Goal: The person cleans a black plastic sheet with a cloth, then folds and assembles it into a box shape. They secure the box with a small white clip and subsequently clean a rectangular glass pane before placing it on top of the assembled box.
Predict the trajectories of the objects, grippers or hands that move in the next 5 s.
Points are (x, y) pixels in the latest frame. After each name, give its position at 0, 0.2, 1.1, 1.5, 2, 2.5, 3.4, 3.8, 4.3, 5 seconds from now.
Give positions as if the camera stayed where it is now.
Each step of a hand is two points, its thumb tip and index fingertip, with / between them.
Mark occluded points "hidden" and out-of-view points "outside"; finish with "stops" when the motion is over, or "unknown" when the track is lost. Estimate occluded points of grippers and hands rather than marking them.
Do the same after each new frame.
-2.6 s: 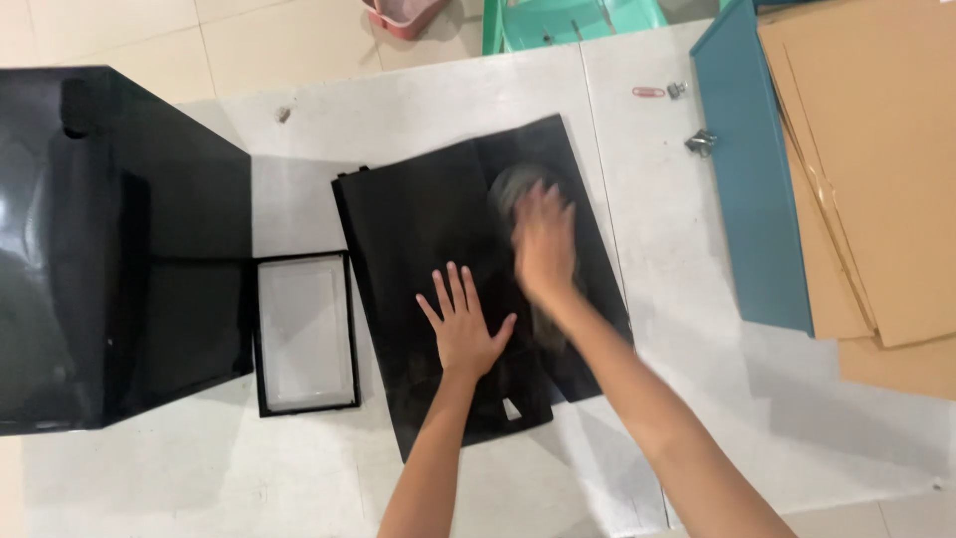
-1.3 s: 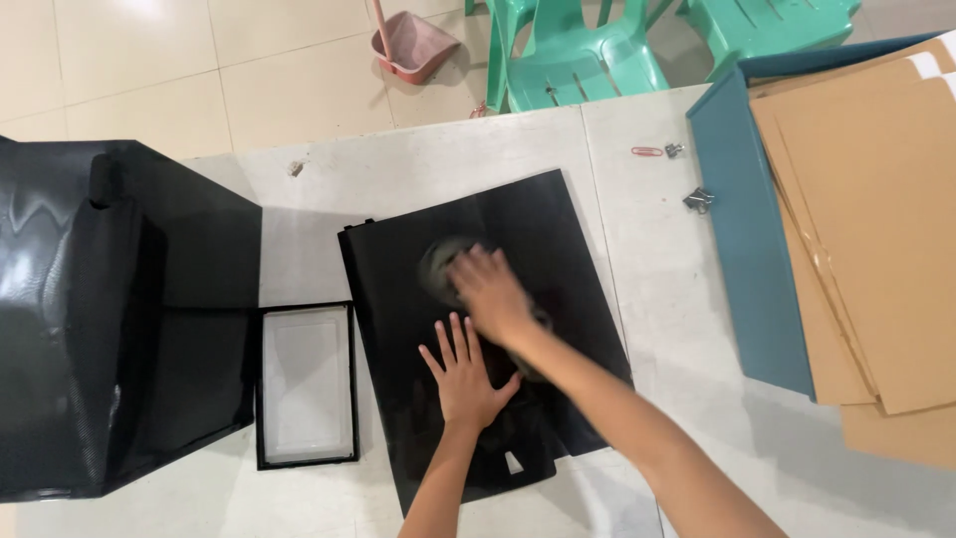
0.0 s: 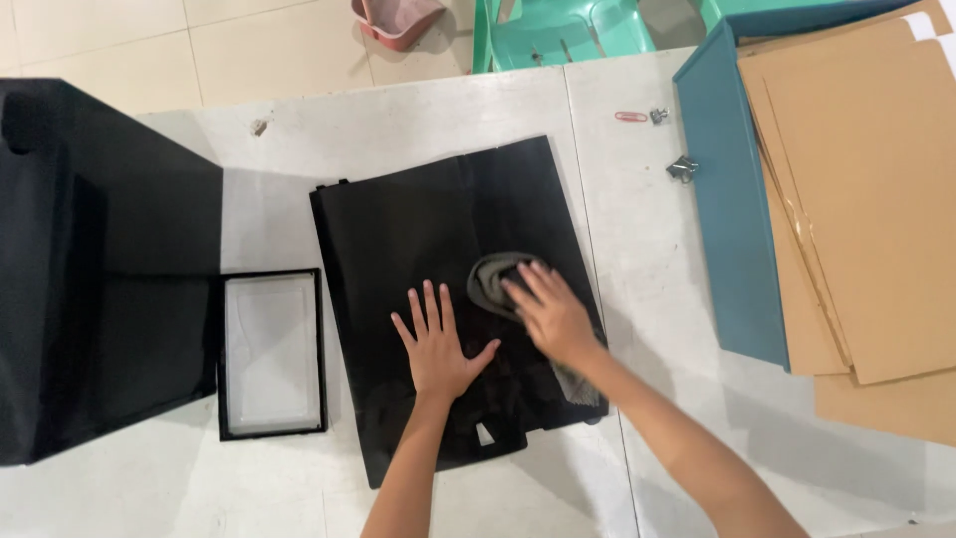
black plastic folding box: (456, 306) (458, 309) (441, 294) (436, 298) (451, 291) (444, 293) (451, 287) (459, 281) (466, 298) (446, 279)
gray cleaning cloth: (505, 287) (559, 201) (585, 292) (535, 326) (444, 360) (420, 390) (502, 362) (461, 377) (605, 299) outside
left hand: (496, 342)/(438, 286) (496, 339)/(437, 286) (431, 377)/(407, 323) (423, 387)/(411, 343) (400, 386)/(403, 348) (399, 386)/(400, 348) (412, 365)/(415, 329) (416, 371)/(415, 337) (435, 375)/(425, 345) (377, 362)/(425, 308)
right hand: (521, 308)/(507, 280) (566, 219)/(560, 184) (593, 302)/(607, 274) (552, 338)/(559, 309) (474, 373)/(468, 337) (447, 411)/(422, 375) (514, 373)/(528, 341) (492, 378)/(486, 342) (573, 270)/(610, 233) (495, 404)/(468, 347)

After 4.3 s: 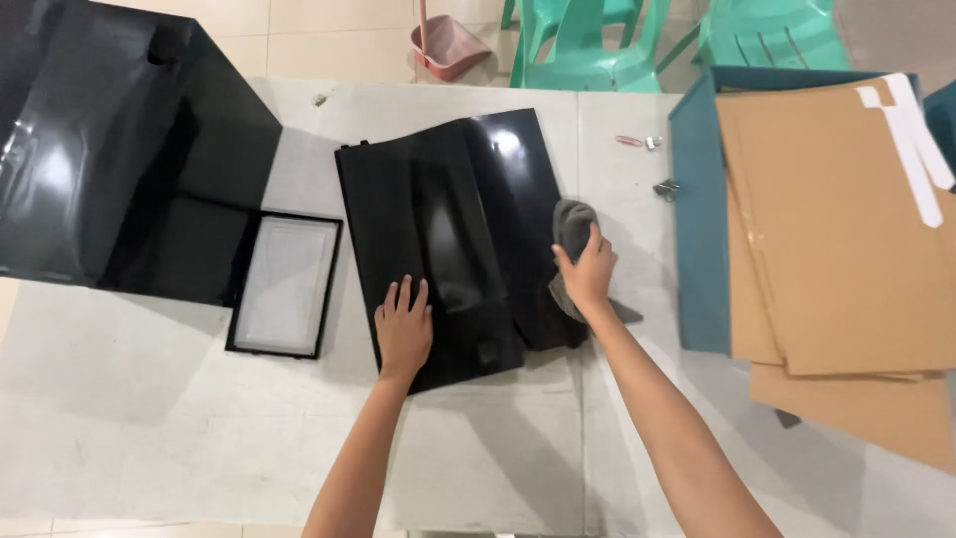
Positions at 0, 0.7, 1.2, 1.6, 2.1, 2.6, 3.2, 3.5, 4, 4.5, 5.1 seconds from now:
black plastic folding box: (463, 247) (461, 108) (464, 209) (458, 200) (460, 214) (501, 177) (475, 226) (458, 261) (478, 227) (508, 245) (488, 247)
gray cleaning cloth: (575, 239) (463, 215) (425, 269) (462, 231) (591, 224) (636, 284) (669, 536) stops
left hand: (424, 307)/(421, 279) (389, 231)/(431, 217) (407, 281)/(379, 256) (428, 273)/(399, 244) (456, 335)/(440, 268) (440, 249)/(467, 206) (386, 260)/(382, 284) (413, 261)/(419, 268) (432, 303)/(427, 261) (477, 342)/(525, 238) (390, 281)/(426, 266)
right hand: (557, 242)/(592, 217) (475, 233)/(466, 167) (440, 290)/(453, 260) (493, 264)/(493, 232) (593, 253)/(611, 228) (618, 288)/(632, 264) (618, 186)/(658, 137) (460, 252)/(503, 187) (459, 186)/(492, 109) (530, 226)/(566, 197) (534, 177)/(574, 127)

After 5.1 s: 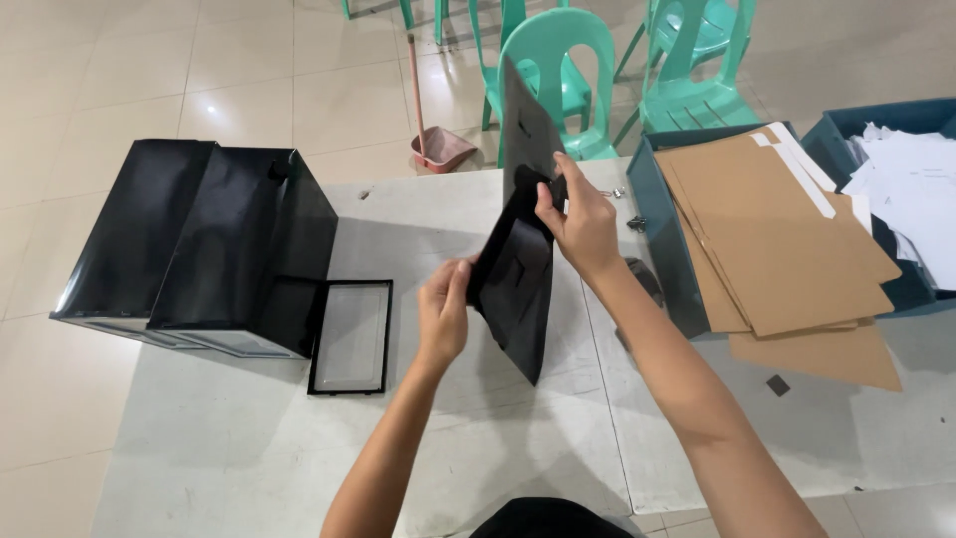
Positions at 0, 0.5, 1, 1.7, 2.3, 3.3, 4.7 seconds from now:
black plastic folding box: (523, 232) (490, 170) (527, 188) (541, 202) (541, 216) (521, 211) (483, 213)
left hand: (465, 263)/(483, 255) (369, 206)/(362, 227) (480, 227)/(515, 191) (451, 190)/(449, 188) (545, 286)/(550, 248) (535, 227)/(499, 207) (551, 261)/(532, 210)
right hand: (544, 186)/(563, 152) (607, 138)/(599, 109) (555, 203)/(533, 172) (645, 152)/(618, 118) (577, 161)/(579, 156) (564, 210)/(563, 172) (531, 222)/(513, 186)

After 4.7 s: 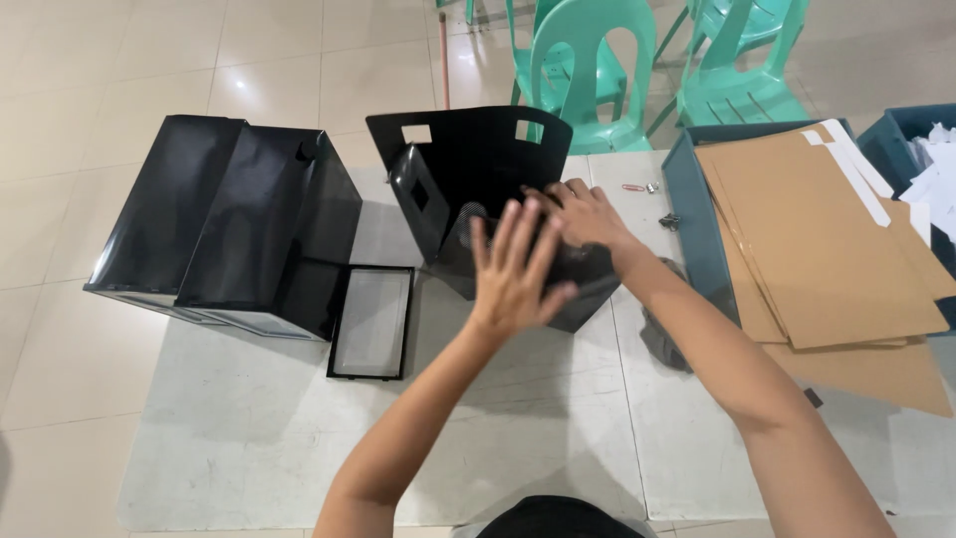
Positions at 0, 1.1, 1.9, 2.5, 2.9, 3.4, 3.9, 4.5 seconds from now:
black plastic folding box: (500, 217) (530, 208) (537, 209) (541, 210) (538, 207) (529, 207) (556, 211) (539, 212)
left hand: (568, 269)/(551, 216) (573, 264)/(524, 191) (608, 278)/(587, 215) (615, 288)/(579, 221) (609, 267)/(562, 196) (508, 225)/(457, 193) (466, 231)/(469, 211) (506, 177)/(522, 147)
right hand: (549, 226)/(532, 188) (596, 196)/(590, 168) (599, 195)/(600, 172) (604, 193)/(613, 173) (583, 215)/(605, 170) (582, 216)/(585, 185) (509, 228)/(523, 192) (512, 236)/(525, 208)

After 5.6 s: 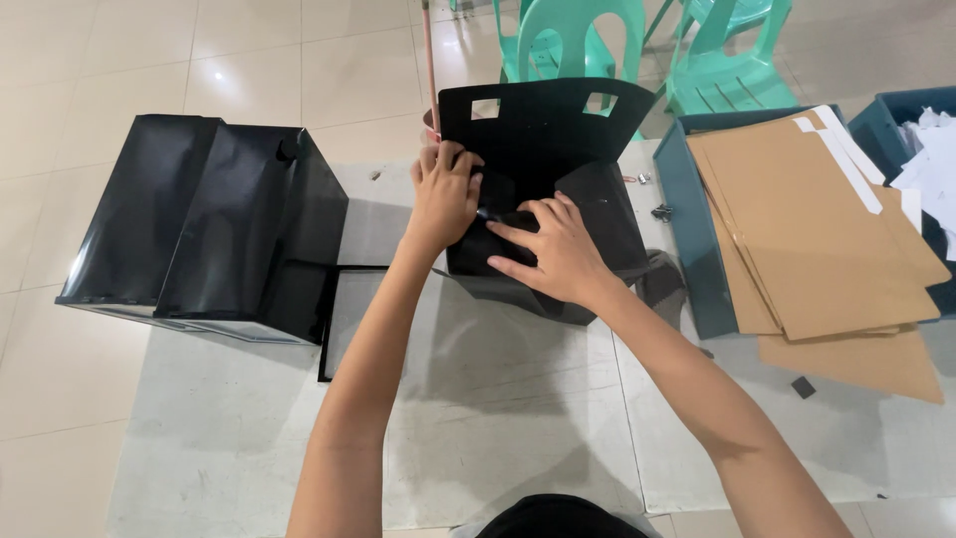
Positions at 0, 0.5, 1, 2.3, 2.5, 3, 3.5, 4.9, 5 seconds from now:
black plastic folding box: (541, 209) (542, 206) (540, 203) (561, 210) (560, 210) (559, 207) (569, 210) (556, 214) (547, 216)
left hand: (477, 180)/(479, 163) (472, 174)/(480, 163) (476, 176)/(484, 166) (509, 289)/(469, 179) (499, 297)/(476, 187) (527, 271)/(474, 212) (487, 224)/(480, 200) (519, 262)/(533, 214) (525, 258)/(535, 199)
right hand: (495, 263)/(495, 229) (488, 282)/(490, 231) (483, 290)/(487, 225) (608, 286)/(652, 172) (603, 287)/(639, 183) (612, 282)/(638, 221) (599, 280)/(632, 248) (613, 232)/(669, 165) (621, 228)/(635, 183)

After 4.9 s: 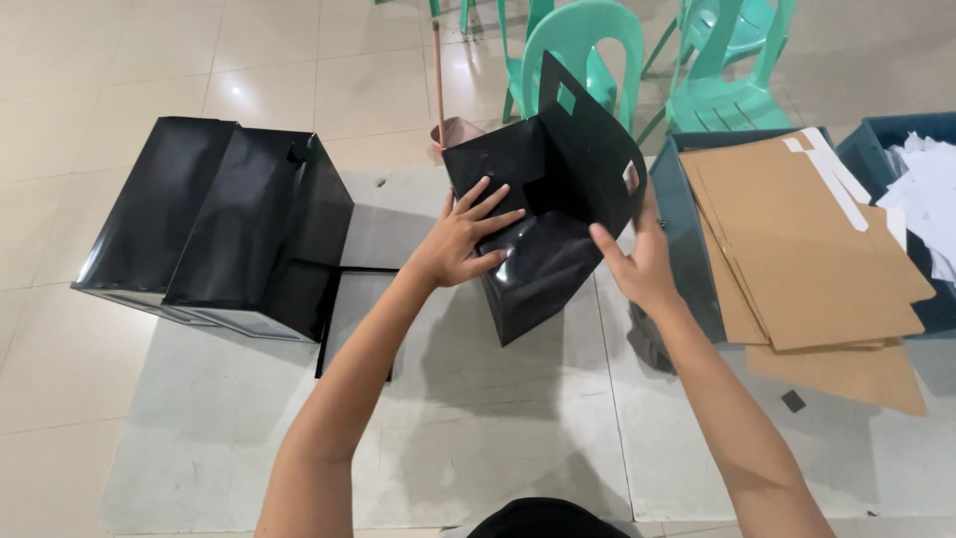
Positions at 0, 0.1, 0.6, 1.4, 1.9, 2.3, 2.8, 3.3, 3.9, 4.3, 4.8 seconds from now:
black plastic folding box: (541, 212) (533, 214) (536, 227) (542, 259) (560, 271) stops
left hand: (505, 258)/(521, 212) (510, 254)/(522, 198) (487, 198)/(488, 167) (566, 210)/(546, 189) (582, 226)/(577, 199) (593, 232)/(580, 209) (584, 217)/(579, 205) stops
right hand: (592, 229)/(646, 166) (602, 227)/(617, 185) (566, 285)/(550, 257) (600, 195)/(601, 178) (611, 229)/(614, 183) (611, 210)/(623, 197) (602, 213)/(611, 187) (610, 217)/(608, 185) (604, 214)/(619, 169) (601, 216)/(618, 162) (603, 214)/(602, 170)

